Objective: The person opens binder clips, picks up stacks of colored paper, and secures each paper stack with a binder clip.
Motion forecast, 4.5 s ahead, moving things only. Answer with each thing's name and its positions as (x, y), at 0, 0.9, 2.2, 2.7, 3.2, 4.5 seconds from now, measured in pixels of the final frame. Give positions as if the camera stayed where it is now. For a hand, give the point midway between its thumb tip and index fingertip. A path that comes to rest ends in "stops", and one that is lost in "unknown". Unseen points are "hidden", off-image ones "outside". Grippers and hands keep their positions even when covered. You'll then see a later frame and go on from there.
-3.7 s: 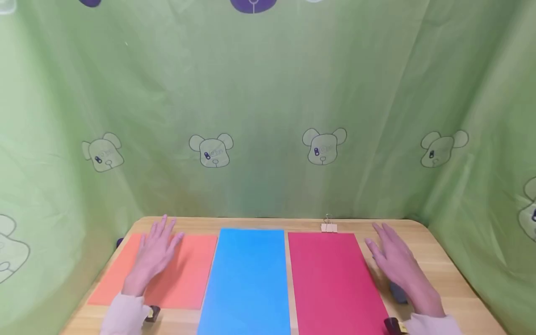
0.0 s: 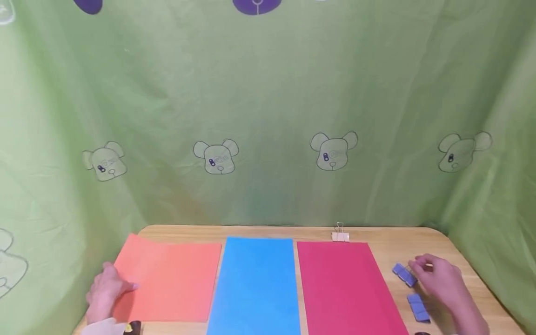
orange paper stack: (167, 279) (157, 254) (236, 236) stops
blue binder clip: (405, 274) (405, 273) (406, 272) (405, 271) (408, 274) (405, 257)
left hand: (143, 277) (130, 251) (211, 245) stops
right hand: (424, 262) (422, 259) (414, 258) (415, 259) (419, 263) (420, 252)

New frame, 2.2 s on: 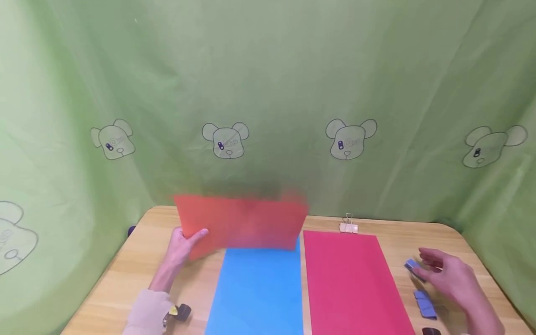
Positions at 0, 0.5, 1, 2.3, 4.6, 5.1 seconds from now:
orange paper stack: (243, 223) (242, 225) (241, 221) (240, 223) (255, 229) (259, 230)
blue binder clip: (415, 269) (415, 268) (417, 270) (416, 254) hidden hidden
left hand: (218, 231) (221, 231) (221, 235) (220, 232) (232, 235) (235, 235)

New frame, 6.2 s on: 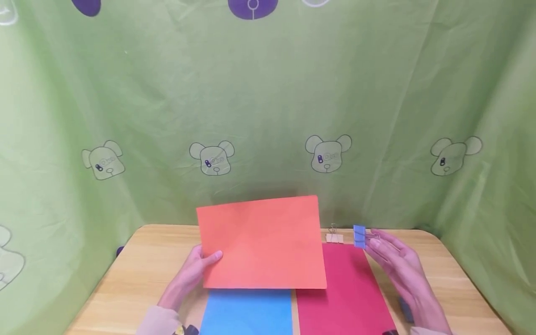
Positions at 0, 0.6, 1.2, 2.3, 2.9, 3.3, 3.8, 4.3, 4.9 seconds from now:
orange paper stack: (262, 244) (268, 241) (276, 241) (284, 247) (285, 245) (286, 245) (287, 246) (287, 245) (291, 251)
blue binder clip: (360, 236) (358, 236) (352, 239) (351, 242) (351, 239) (347, 241) (342, 242) stops
left hand: (237, 249) (243, 246) (250, 245) (256, 249) (257, 247) (258, 247) (259, 247) stops
right hand: (384, 238) (384, 235) (378, 237) (376, 240) (376, 239) (372, 238) (367, 240) stops

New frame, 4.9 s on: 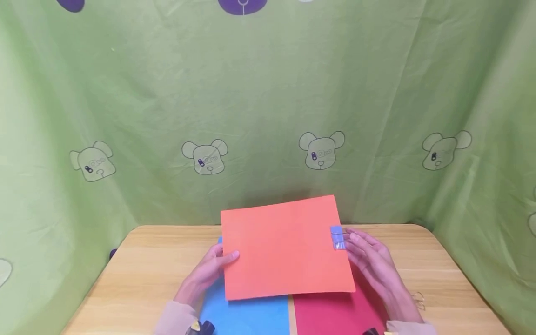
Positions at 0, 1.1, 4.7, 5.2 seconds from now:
orange paper stack: (286, 248) (285, 286) (160, 282) (160, 282)
blue binder clip: (338, 238) (325, 251) (176, 234) (176, 234)
left hand: (255, 250) (261, 267) (138, 284) (172, 258)
right hand: (361, 233) (344, 237) unknown

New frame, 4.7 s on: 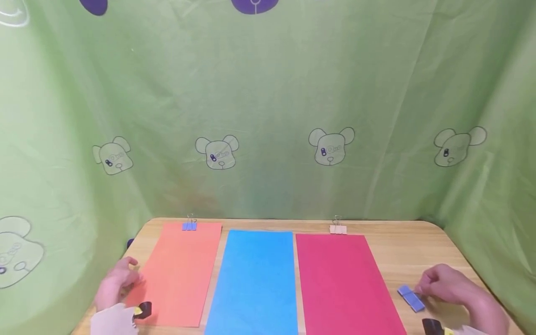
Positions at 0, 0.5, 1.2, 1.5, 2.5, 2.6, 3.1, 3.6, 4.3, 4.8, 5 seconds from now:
blue paper stack: (255, 282) (255, 282) (255, 282) (255, 282) (260, 281) (260, 280) (260, 278) (260, 277) (258, 279) (256, 273) (257, 269)
blue binder clip: (411, 298) (413, 294) (414, 289) stops
left hand: (155, 272) (186, 249) (242, 238) (250, 237) (259, 240) (260, 240) (260, 239) (260, 239) (256, 232) (234, 230) (228, 232)

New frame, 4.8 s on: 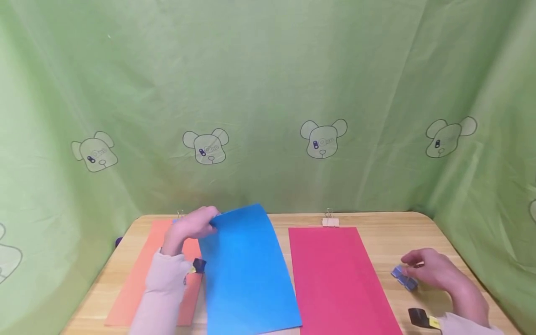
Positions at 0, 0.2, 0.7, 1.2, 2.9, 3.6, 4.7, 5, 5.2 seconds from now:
blue paper stack: (248, 271) (249, 267) (258, 240) (249, 223) hidden (244, 216) (245, 216) (247, 218) (250, 220)
blue binder clip: (404, 277) (403, 279) (409, 278) (409, 276) (403, 273) (401, 269) (390, 231) (389, 226) (390, 224)
right hand: (413, 264) (414, 263) (416, 262) (416, 263) (413, 261) (412, 256) (411, 228) (414, 222) (416, 222)

